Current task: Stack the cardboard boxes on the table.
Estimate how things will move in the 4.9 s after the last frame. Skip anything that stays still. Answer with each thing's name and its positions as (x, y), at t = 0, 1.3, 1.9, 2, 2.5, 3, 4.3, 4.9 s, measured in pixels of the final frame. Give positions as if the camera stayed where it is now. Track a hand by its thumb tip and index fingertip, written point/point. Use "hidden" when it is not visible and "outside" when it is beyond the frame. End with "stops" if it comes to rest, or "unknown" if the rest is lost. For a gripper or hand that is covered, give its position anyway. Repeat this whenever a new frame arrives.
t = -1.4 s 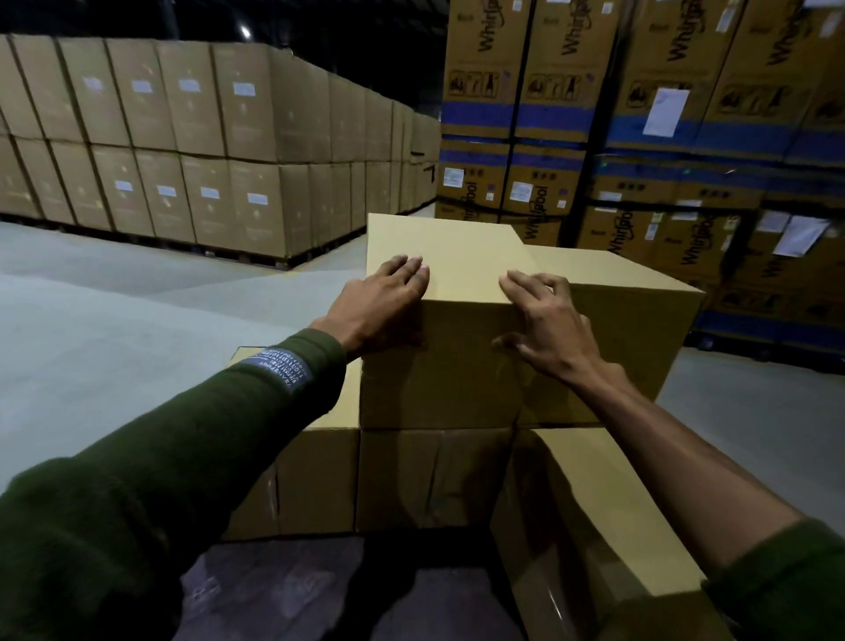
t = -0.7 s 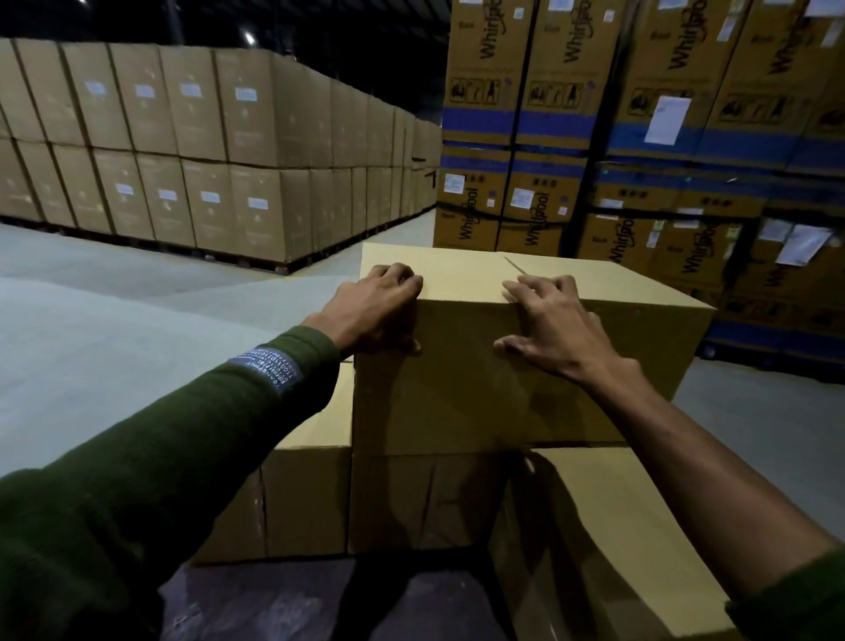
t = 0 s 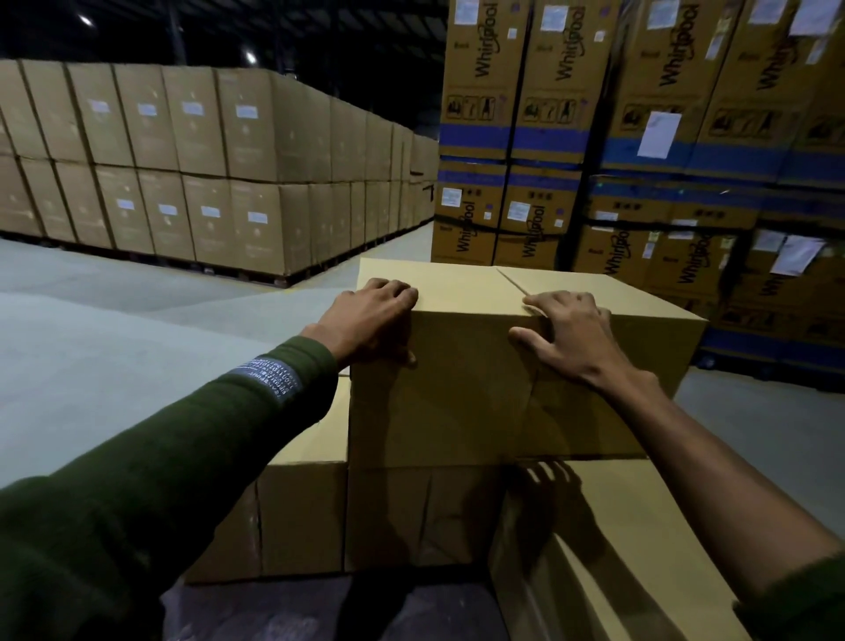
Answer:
plain brown cardboard box: (445, 363) (442, 383) stops
left hand: (412, 359)/(416, 286) (324, 388)/(292, 326) outside outside unknown
right hand: (514, 329)/(527, 295) (380, 359)/(382, 322) outside outside outside unknown

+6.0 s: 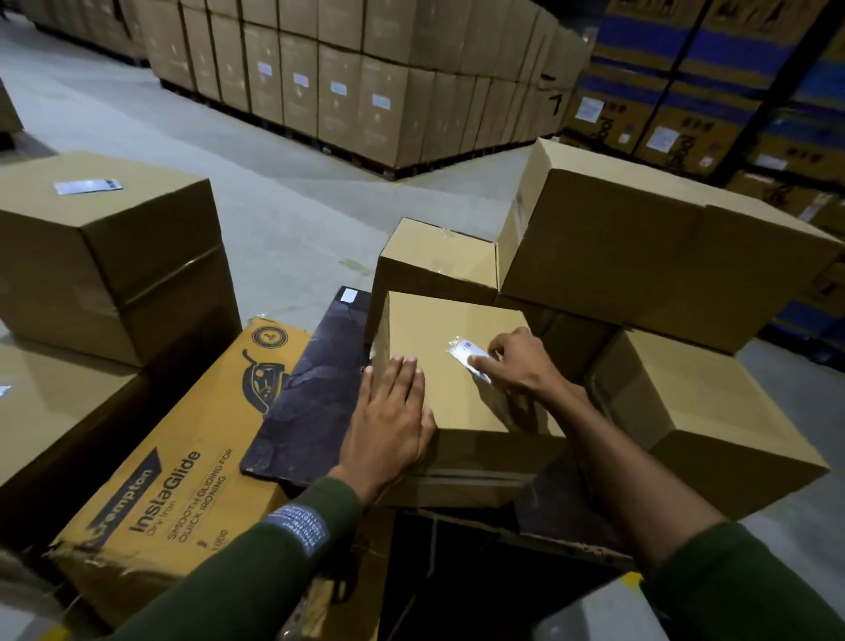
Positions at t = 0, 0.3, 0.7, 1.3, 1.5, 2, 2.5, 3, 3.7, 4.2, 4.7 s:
taped brown cardboard box: (462, 397) (468, 394) (468, 392) (461, 392) (459, 392) (457, 392) (457, 394) (459, 394) (457, 394) (452, 394) (433, 390)
white barcode label: (470, 358) (469, 355) (471, 352) (500, 329) (486, 350) (464, 330) (463, 333) (484, 360) (480, 358) (457, 327) (488, 385)
left hand: (426, 407)/(414, 376) (427, 408)/(414, 377) (427, 407)/(413, 374) (425, 394)/(407, 363) (425, 396)/(408, 366) (423, 397)/(406, 367) (422, 398)/(406, 369) (422, 400)/(407, 370) (421, 399)/(407, 369) (426, 393)/(417, 371) (424, 426)/(393, 371)
right hand: (472, 355)/(494, 361) (464, 364)/(490, 372) (465, 365)/(487, 353) (504, 336)/(498, 346) (489, 346)/(484, 363) (470, 329)/(470, 347) (470, 332)/(465, 348) (490, 360)/(491, 376) (487, 358)/(484, 372) (463, 327)/(456, 341) (496, 389)/(494, 404)

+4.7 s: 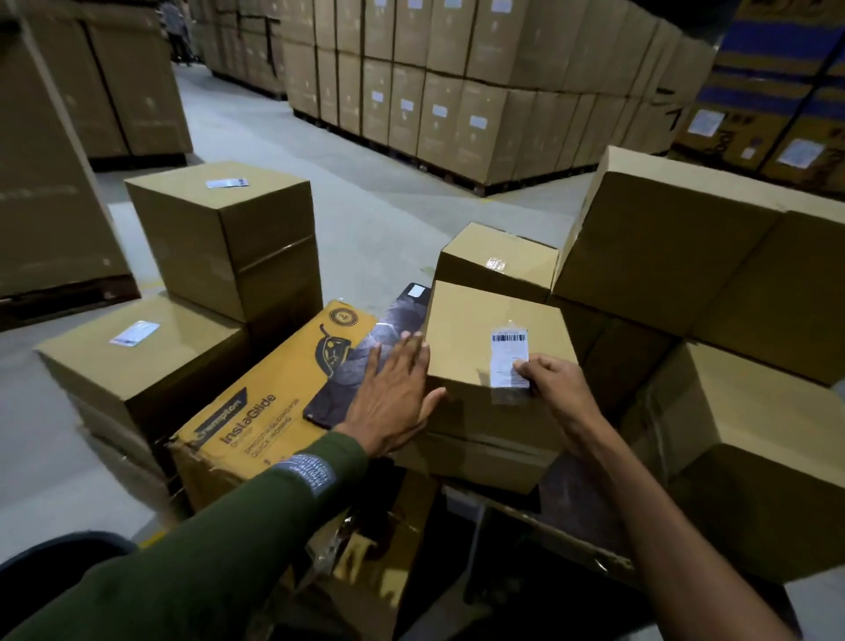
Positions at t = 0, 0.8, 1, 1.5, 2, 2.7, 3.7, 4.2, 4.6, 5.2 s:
taped brown cardboard box: (488, 383) (488, 383) (488, 383) (488, 383) (488, 383) (482, 385) (458, 332) (477, 222) (503, 182) (525, 193)
white barcode label: (508, 359) (80, 545) outside hidden hidden hidden hidden hidden hidden hidden
left hand: (443, 384)/(425, 337) outside outside (15, 613)/outside (349, 439)/(336, 385) (466, 412)/(461, 339) (386, 367)/(412, 303) (421, 256)/(429, 179) (446, 193)/(458, 124) (472, 175)/(487, 120)
right hand: (516, 365)/(511, 377) (106, 539)/(102, 543) (25, 570)/(16, 580) (142, 537)/(142, 527) (406, 393)/(402, 396) (525, 425)/(551, 365) (501, 389)/(510, 325) (518, 282)/(542, 210) (526, 220)/(548, 157) (536, 197)/(559, 142)

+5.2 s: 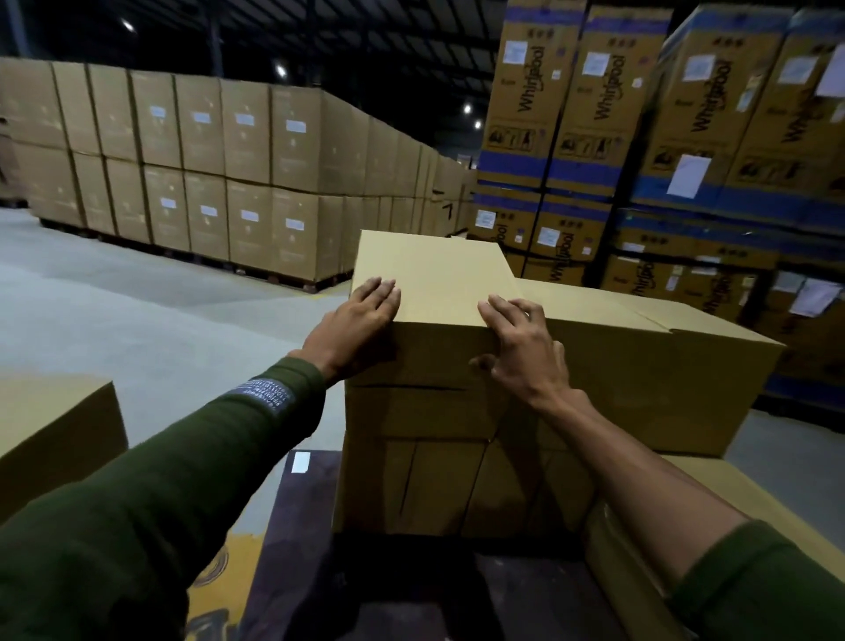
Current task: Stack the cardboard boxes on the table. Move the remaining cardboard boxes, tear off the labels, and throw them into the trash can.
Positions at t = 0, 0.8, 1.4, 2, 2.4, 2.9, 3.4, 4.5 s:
taped brown cardboard box: (430, 337) (430, 344) (430, 357) (429, 356) (428, 355) (399, 352) stops
left hand: (391, 347)/(396, 281) (393, 328)/(401, 273) (400, 330)/(399, 276) (402, 330)/(397, 276) (404, 334)/(398, 271) (434, 406)/(428, 345) (462, 563)/(449, 492) outside
right hand: (476, 362)/(485, 300) (467, 348)/(479, 291) (469, 340)/(477, 297) (490, 337)/(499, 298) (499, 333)/(507, 296) (483, 391)/(490, 352) (515, 540)/(508, 495) outside

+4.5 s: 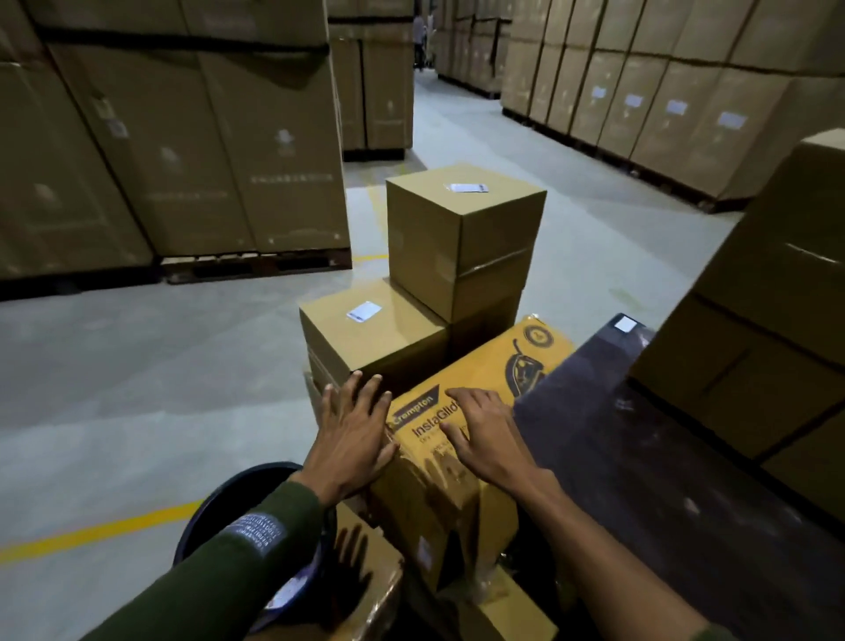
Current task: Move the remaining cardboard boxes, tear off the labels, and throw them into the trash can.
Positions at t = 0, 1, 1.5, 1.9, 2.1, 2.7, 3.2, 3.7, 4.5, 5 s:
taped brown cardboard box: (462, 242) (462, 242) (465, 233) (483, 241) (493, 245) (600, 410) (762, 521) (788, 506) (818, 510) (811, 511)
white barcode label: (467, 188) (467, 188) (467, 188) (467, 188) (467, 188) (467, 188) (467, 188) (467, 188) (785, 460) (803, 470)
left hand: (401, 437)/(388, 385) (486, 226)/(463, 175) (475, 244)/(459, 202) (484, 248)/(458, 198) (489, 255)/(468, 199) (590, 420)/(592, 342) (709, 527)/(724, 437) (783, 494)/(731, 410) (731, 493)/(724, 432) (728, 496)/(716, 440)
right hand: (442, 418)/(447, 386) (507, 230)/(515, 178) (510, 236)/(505, 187) (524, 249)/(527, 200) (538, 263)/(550, 205) (665, 462)/(713, 394) (805, 607)/outside outside (783, 472)/(825, 481) (787, 477)/outside

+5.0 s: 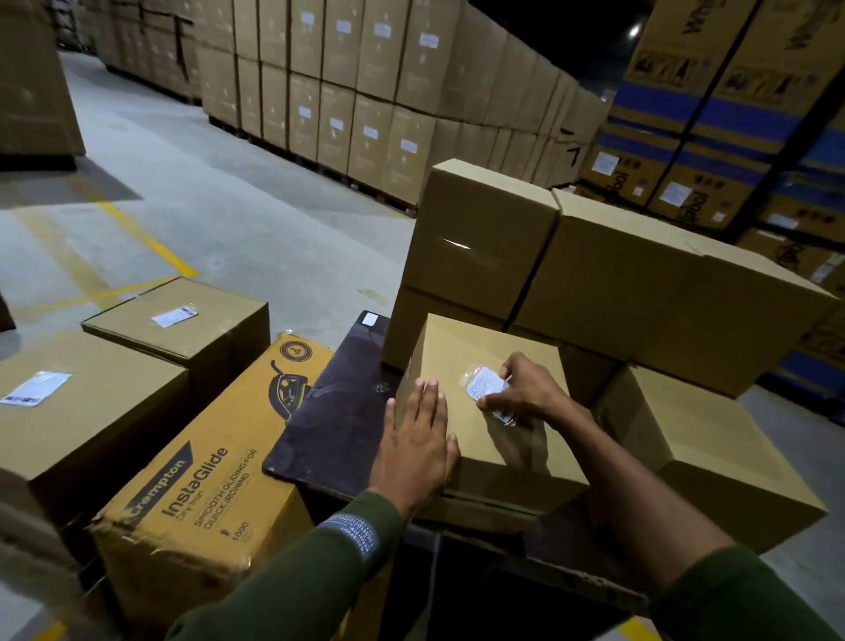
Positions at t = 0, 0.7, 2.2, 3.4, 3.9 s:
white barcode label: (490, 393) (499, 384) (496, 392) (327, 404) (29, 607)
left hand: (451, 433)/(437, 395) (453, 406)/(438, 376) (447, 409)/(431, 386) (232, 484)/(207, 447) outside
right hand: (478, 402)/(502, 377) (507, 381)/(510, 398) (508, 388)/(512, 403) (334, 415)/(322, 415) outside

